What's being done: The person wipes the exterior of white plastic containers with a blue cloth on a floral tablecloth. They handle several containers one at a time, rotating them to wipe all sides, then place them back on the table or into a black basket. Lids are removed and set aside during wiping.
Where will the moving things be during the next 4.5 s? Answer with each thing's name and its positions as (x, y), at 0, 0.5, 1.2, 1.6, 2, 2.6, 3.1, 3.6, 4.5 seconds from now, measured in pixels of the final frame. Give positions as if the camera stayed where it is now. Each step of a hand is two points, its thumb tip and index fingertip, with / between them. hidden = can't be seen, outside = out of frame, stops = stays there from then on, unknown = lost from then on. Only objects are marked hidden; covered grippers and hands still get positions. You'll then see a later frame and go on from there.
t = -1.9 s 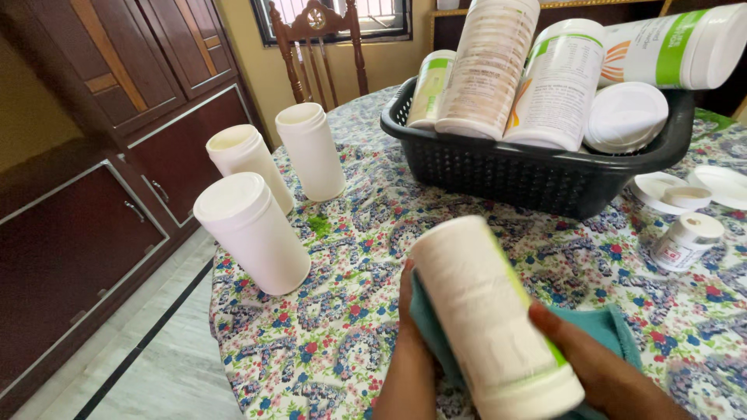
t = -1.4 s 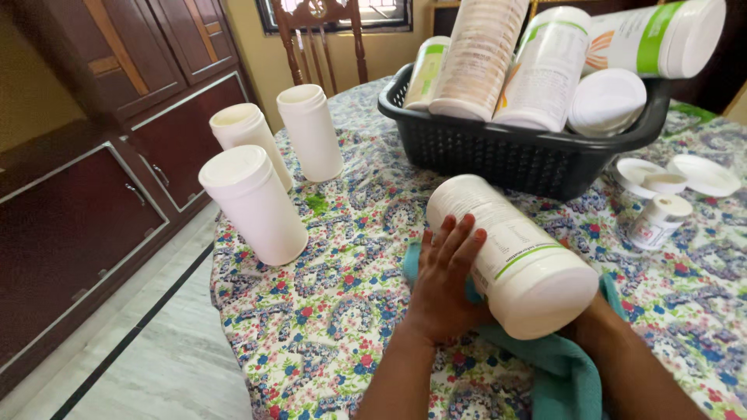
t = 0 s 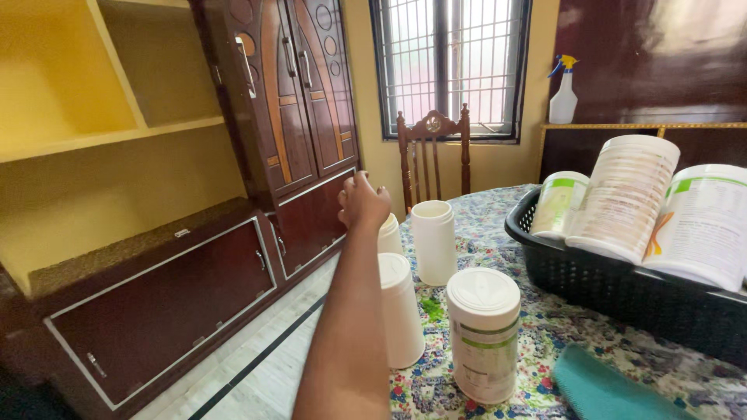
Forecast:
plain white plastic container: (390, 237) (371, 234) (396, 221) (464, 182) outside outside outside outside outside
blue cloth: (619, 391) (619, 391) (619, 391) (619, 391) outside outside outside outside outside
left hand: (384, 192)/(367, 175) (392, 237)/(386, 228) (386, 216)/(388, 206) (443, 166)/(423, 156) outside/(651, 393) outside/(666, 393) outside outside/(646, 416) outside

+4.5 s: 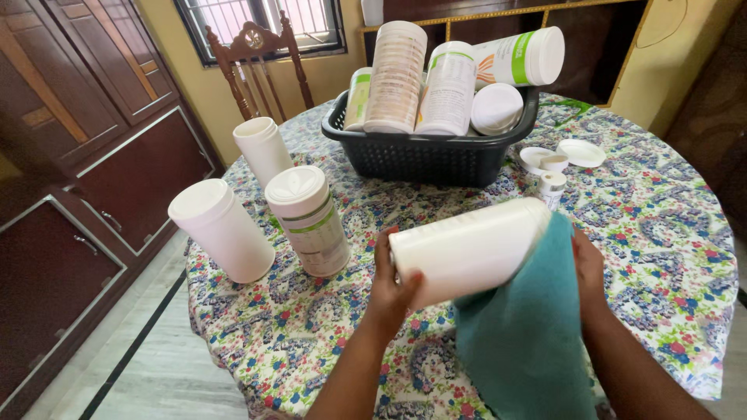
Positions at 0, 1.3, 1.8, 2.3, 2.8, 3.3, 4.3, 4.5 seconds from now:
plain white plastic container: (469, 252) (493, 253) (473, 251) (472, 251) (459, 252) (483, 273) (469, 262) (480, 278)
blue cloth: (528, 327) (562, 313) (542, 313) (528, 317) (512, 319) (542, 321) (535, 354) (547, 349)
left hand: (429, 281)/(417, 239) (468, 258)/(438, 219) (453, 254)/(432, 229) (486, 266)/(433, 227) (470, 259)/(427, 234) (484, 295)/(444, 243) (442, 260)/(418, 237) (462, 281)/(432, 234)
right hand: (549, 244)/(542, 231) (518, 231)/(516, 210) (510, 230)/(512, 209) (504, 225)/(510, 205) (497, 229)/(504, 207) (525, 230)/(527, 205) (510, 248)/(498, 217) (512, 245)/(510, 212)

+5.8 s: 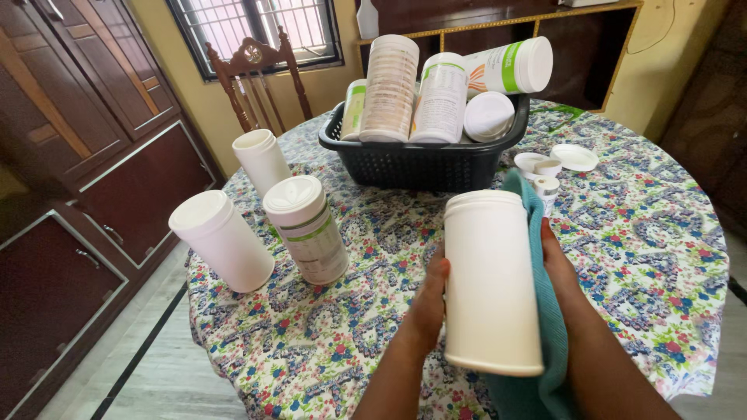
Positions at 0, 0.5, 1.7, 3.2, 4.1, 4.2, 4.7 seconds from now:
plain white plastic container: (490, 282) (468, 258) (418, 215) (390, 210) (398, 241) (401, 244) (414, 238)
blue cloth: (549, 315) (524, 352) (569, 295) (577, 287) stops
round white lid: (574, 157) (574, 157) (574, 157) (566, 144) (463, 255) (468, 255) (487, 233)
left hand: (448, 257)/(442, 235) (431, 253)/(419, 222) (443, 250)/(387, 218) (424, 244)/(369, 217) (409, 272)/(357, 246) (408, 271)/(362, 244) (415, 263)/(399, 225)
right hand: (538, 221)/(513, 217) (507, 259)/(478, 256) (588, 208)/(588, 203) (593, 151)/(584, 155) (452, 273)/(468, 239) (456, 276)/(473, 241) (489, 243)/(504, 209)

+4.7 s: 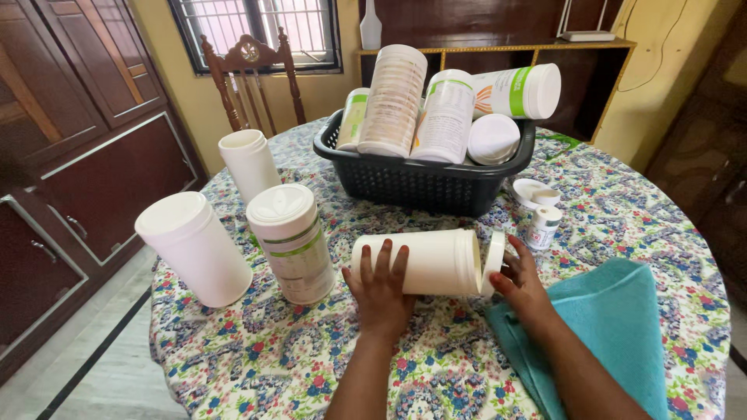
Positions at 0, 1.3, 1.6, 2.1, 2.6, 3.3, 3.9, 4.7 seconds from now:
plain white plastic container: (418, 264) (426, 277) (425, 278) (429, 275) (426, 272) (436, 279) (428, 275) (428, 276)
round white lid: (494, 264) (491, 287) (491, 285) (493, 287) (489, 281) (498, 290) (490, 286) (489, 285)
left hand: (416, 289)/(404, 249) (419, 298)/(417, 259) (415, 298)/(416, 260) (415, 293)/(423, 263) (421, 291)/(424, 262) (426, 300)/(429, 265) (414, 292)/(421, 261) (420, 296)/(421, 260)
right hand: (497, 275)/(512, 240) (484, 305)/(504, 252) (482, 317)/(500, 249) (497, 303)/(505, 260) (488, 308)/(508, 247) (484, 326)/(498, 253) (485, 320)/(501, 254) (485, 315)/(499, 250)

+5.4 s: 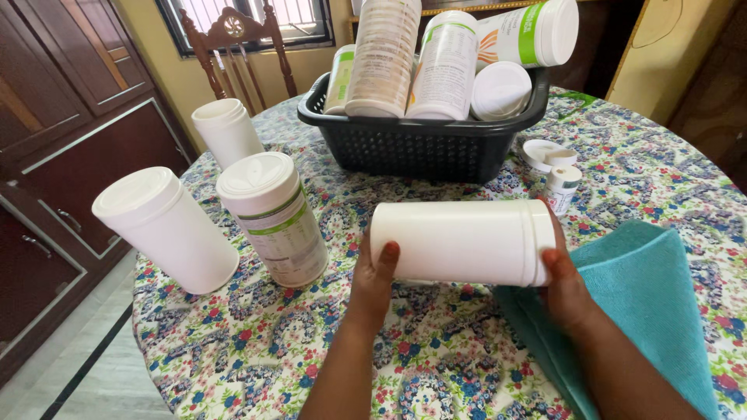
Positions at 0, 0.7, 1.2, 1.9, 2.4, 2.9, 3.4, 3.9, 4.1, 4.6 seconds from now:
plain white plastic container: (458, 243) (463, 251) (459, 253) (467, 251) (461, 256) (469, 251) (476, 240) (367, 257) (274, 297) (206, 254)
round white lid: (542, 243) (540, 243) (535, 248) (551, 246) (540, 247) (555, 243) (536, 224) (371, 207) (243, 252) (155, 203)
left hand: (393, 241)/(383, 213) (387, 261)/(379, 215) (396, 264)/(376, 212) (393, 249)/(405, 233) (386, 240)/(395, 234) (409, 259)/(385, 219) (457, 292)/(415, 227) (395, 326)/(319, 270) (313, 352)/(231, 310) (159, 272)/(63, 260)
right hand: (538, 244)/(536, 204) (550, 230)/(512, 231) (546, 229)/(508, 231) (568, 266)/(550, 207) (553, 267)/(538, 206) (564, 254)/(542, 204) (574, 255)/(554, 204) (499, 260)/(491, 241) (495, 266)/(487, 254) (469, 231)/(464, 220)

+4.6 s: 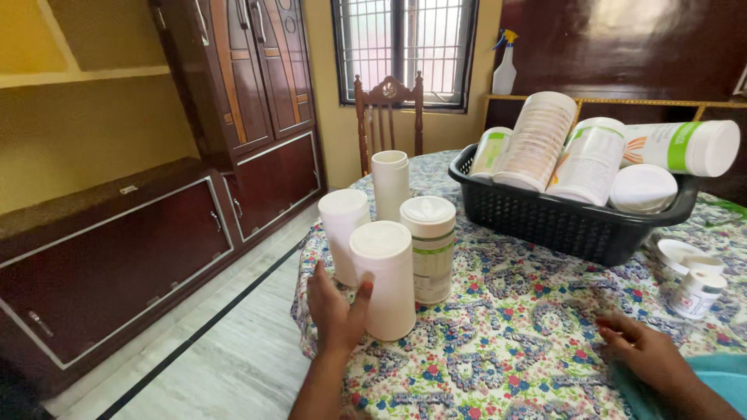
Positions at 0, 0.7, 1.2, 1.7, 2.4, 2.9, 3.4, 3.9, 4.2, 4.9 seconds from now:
plain white plastic container: (385, 282) (383, 298) stops
plain white plastic container: (391, 184) (391, 184) (387, 202) (430, 178) (574, 284) (571, 329) (600, 318) (589, 339) (576, 331) (569, 323)
blue cloth: (706, 387) (706, 387) (706, 387) (706, 387) (706, 387) (705, 408) (661, 360) (652, 382) (639, 373) (617, 357)
round white lid: (379, 240) (381, 262) stops
left hand: (374, 284)/(323, 261) (409, 233)/(392, 208) (406, 236)/(392, 210) (412, 238)/(396, 215) (598, 291)/(533, 242) (577, 314)/(550, 284) (531, 284)/(540, 298) (537, 304)/(532, 308) (542, 309)/(516, 284) (536, 305)/(510, 268)
right hand: (604, 332)/(598, 321) (433, 188)/(433, 172) (397, 188)/(392, 172) (428, 165)/(434, 155) (667, 273)/(676, 235) (725, 339)/(712, 340) (722, 320)/(689, 316) (694, 355)/(674, 362) (678, 332)/(653, 342) (665, 325)/(638, 328)

